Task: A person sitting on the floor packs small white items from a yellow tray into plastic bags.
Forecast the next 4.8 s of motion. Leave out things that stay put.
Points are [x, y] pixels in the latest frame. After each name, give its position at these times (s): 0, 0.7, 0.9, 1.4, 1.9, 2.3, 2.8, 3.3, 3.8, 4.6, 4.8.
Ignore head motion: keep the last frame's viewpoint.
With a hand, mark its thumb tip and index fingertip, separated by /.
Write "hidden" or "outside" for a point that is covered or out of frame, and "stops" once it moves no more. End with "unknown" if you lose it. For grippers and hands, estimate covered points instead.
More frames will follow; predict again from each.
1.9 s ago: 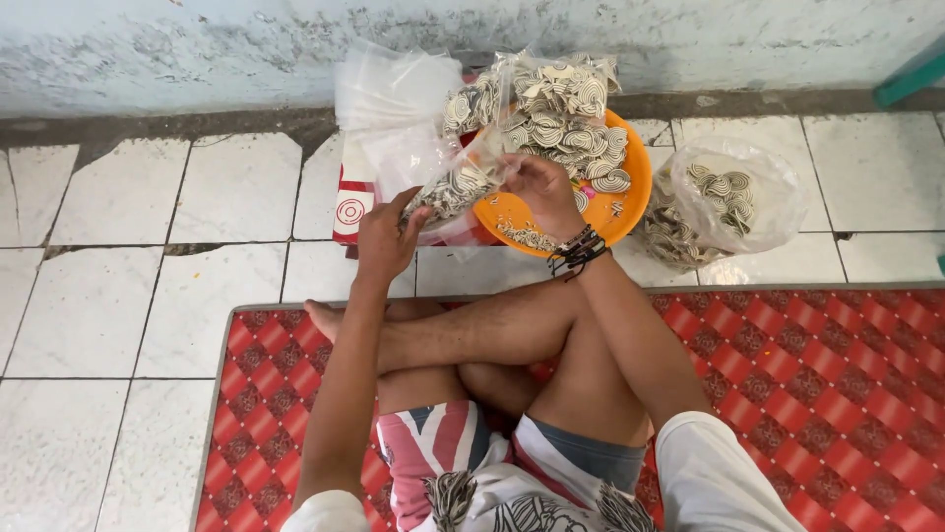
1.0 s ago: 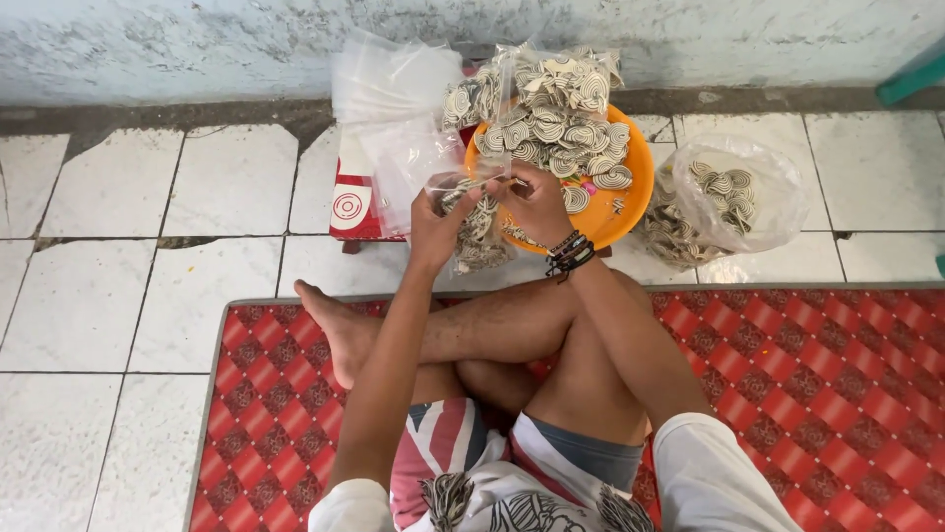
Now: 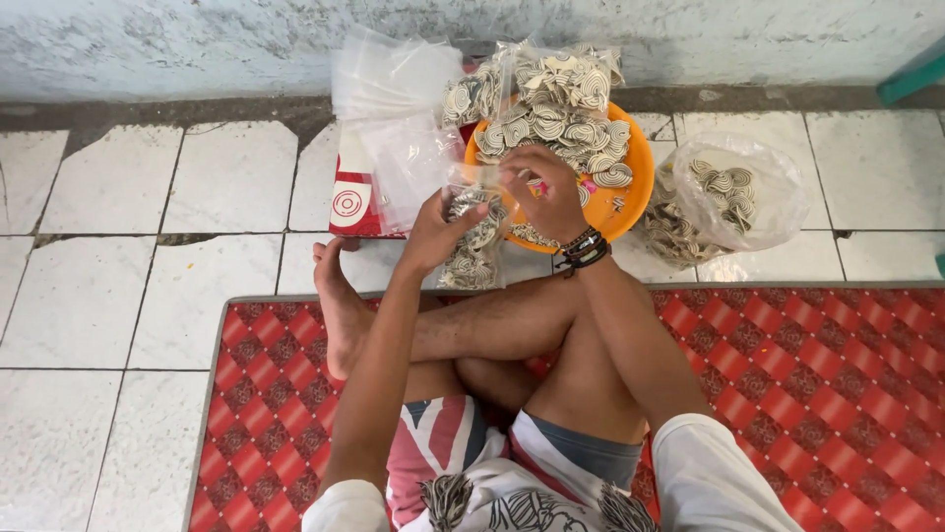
left hand: [483, 209]/[477, 188] [487, 205]/[489, 201] [482, 201]/[484, 197] [478, 201]/[479, 194] [471, 189]/[474, 178] [484, 198]/[477, 190] [490, 198]/[482, 192] [493, 201]/[485, 197] [484, 198]/[482, 196] [448, 213]/[438, 216] [442, 213]/[432, 219]
right hand: [502, 172]/[497, 165] [510, 168]/[492, 184] [507, 171]/[490, 189] [496, 178]/[486, 179] [500, 187]/[511, 155] [501, 191]/[518, 161] [499, 194]/[516, 167] [495, 201]/[516, 169] [491, 196]/[513, 168] [477, 206]/[495, 179] [476, 207]/[495, 179]

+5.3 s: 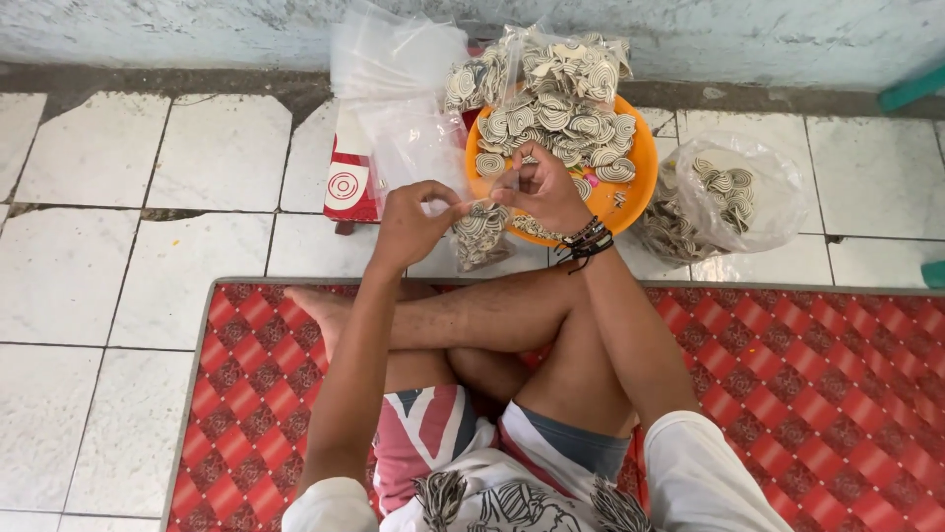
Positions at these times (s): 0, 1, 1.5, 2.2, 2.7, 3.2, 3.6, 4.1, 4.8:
clear plastic bag filled with spiral crackers: [480, 232] [481, 232] [489, 232] [454, 188] [394, 31] [401, 58] stops
clear plastic bag: [413, 146] [413, 146] [413, 146] [413, 146] [413, 146] [413, 146] [413, 146] [450, 142] [502, 178]
left hand: [466, 209]/[458, 208] [468, 213]/[464, 211] [480, 211]/[475, 213] [395, 138]/[399, 146] [341, 45]/[344, 62] [386, 102]/[329, 72] [433, 147]/[416, 114] [423, 110]/[422, 112] [508, 210]/[491, 138]
right hand: [493, 196]/[514, 168] [496, 199]/[505, 168] [497, 202]/[504, 170] [573, 126]/[556, 140] [540, 143]/[528, 153] [523, 150]/[518, 151] [517, 146]/[515, 151] [506, 154]/[502, 149] [503, 174]/[491, 164]

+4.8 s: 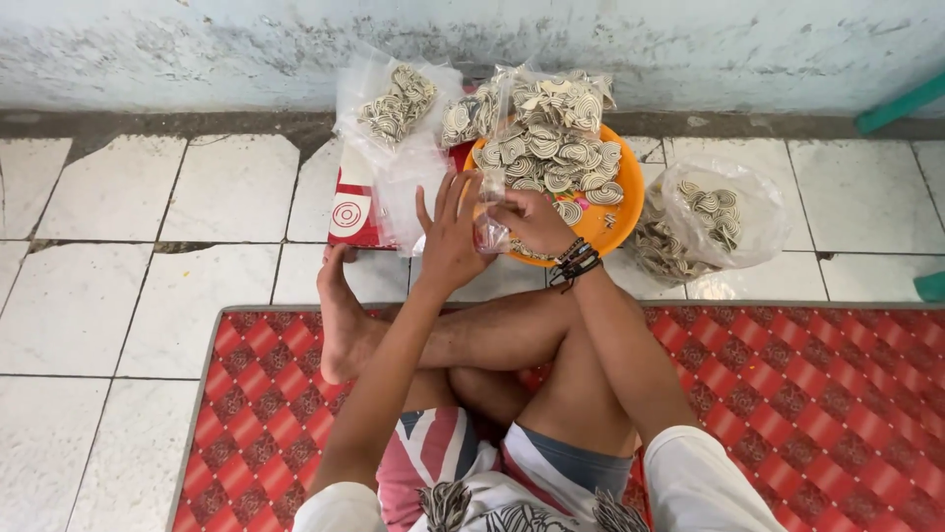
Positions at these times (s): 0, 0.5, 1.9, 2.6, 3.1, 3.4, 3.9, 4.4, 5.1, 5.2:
clear plastic bag: [489, 217] [486, 213] [469, 223] [465, 214] [476, 219] stops
spiral cracker: hidden hidden hidden [598, 174] [592, 182] [599, 173] [585, 175] [517, 190] [491, 212] [476, 224]
left hand: [500, 243]/[481, 176] [514, 241]/[464, 166] [479, 241]/[447, 200] [497, 259]/[451, 201] [501, 260]/[457, 202] [498, 255]/[456, 202] [494, 253]/[454, 203] [488, 249]/[451, 205] stops
right hand: [494, 209]/[483, 199] [507, 197]/[492, 196] [497, 229]/[493, 209] [586, 171]/[589, 165] [582, 194]/[590, 177] [587, 170]/[601, 142] [565, 172]/[578, 158] [523, 188]/[534, 171] [521, 186]/[518, 170] [535, 175]/[534, 163]

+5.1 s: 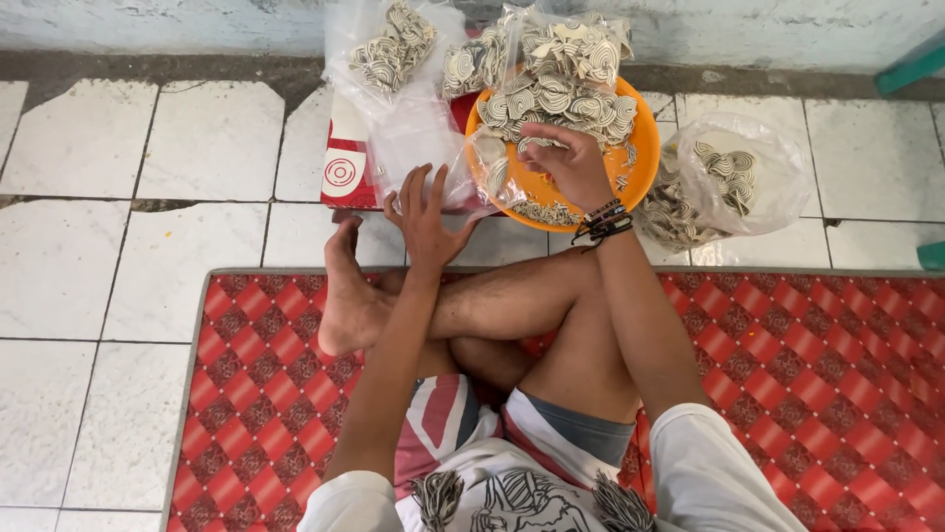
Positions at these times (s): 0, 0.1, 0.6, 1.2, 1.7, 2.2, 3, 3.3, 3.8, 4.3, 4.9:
spiral cracker: [495, 174] [479, 188] hidden hidden hidden hidden hidden hidden hidden hidden hidden
spiral cracker: hidden hidden [568, 164] [554, 151] [503, 169] hidden hidden hidden hidden hidden hidden
right hand: [528, 148]/[526, 129] [544, 135]/[543, 121] [566, 177]/[569, 164] [557, 150]/[551, 134] [508, 160]/[510, 150] [570, 169]/[578, 152] [575, 174]/[580, 156] [570, 175]/[570, 162] [540, 186]/[537, 174] [514, 196]/[508, 189] [553, 174]/[542, 165]

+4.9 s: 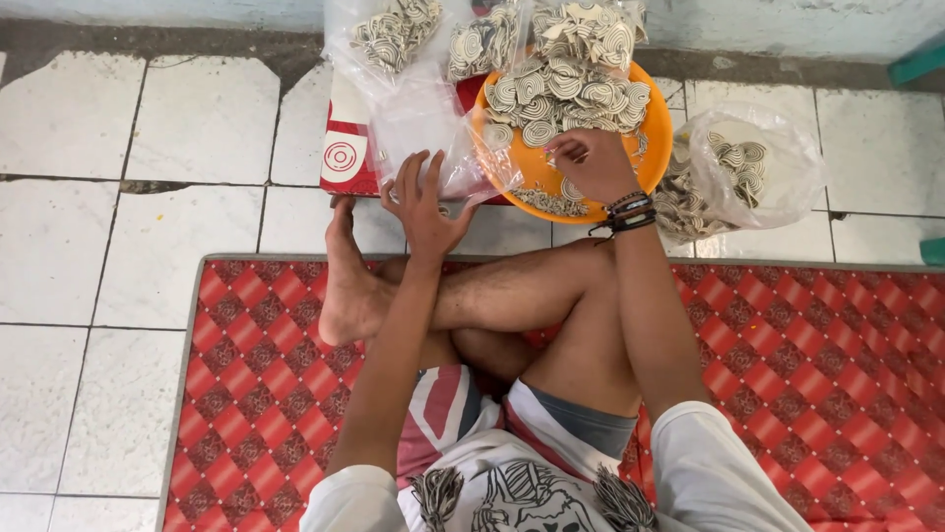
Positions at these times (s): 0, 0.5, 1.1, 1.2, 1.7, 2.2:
spiral cracker: hidden [579, 185] [558, 180] [549, 186] [553, 175] [525, 170]
right hand: [562, 155]/[550, 145] [583, 165]/[584, 158] [556, 183]/[560, 167] [548, 189]/[552, 174] [554, 167]/[553, 157] [527, 171]/[518, 162]

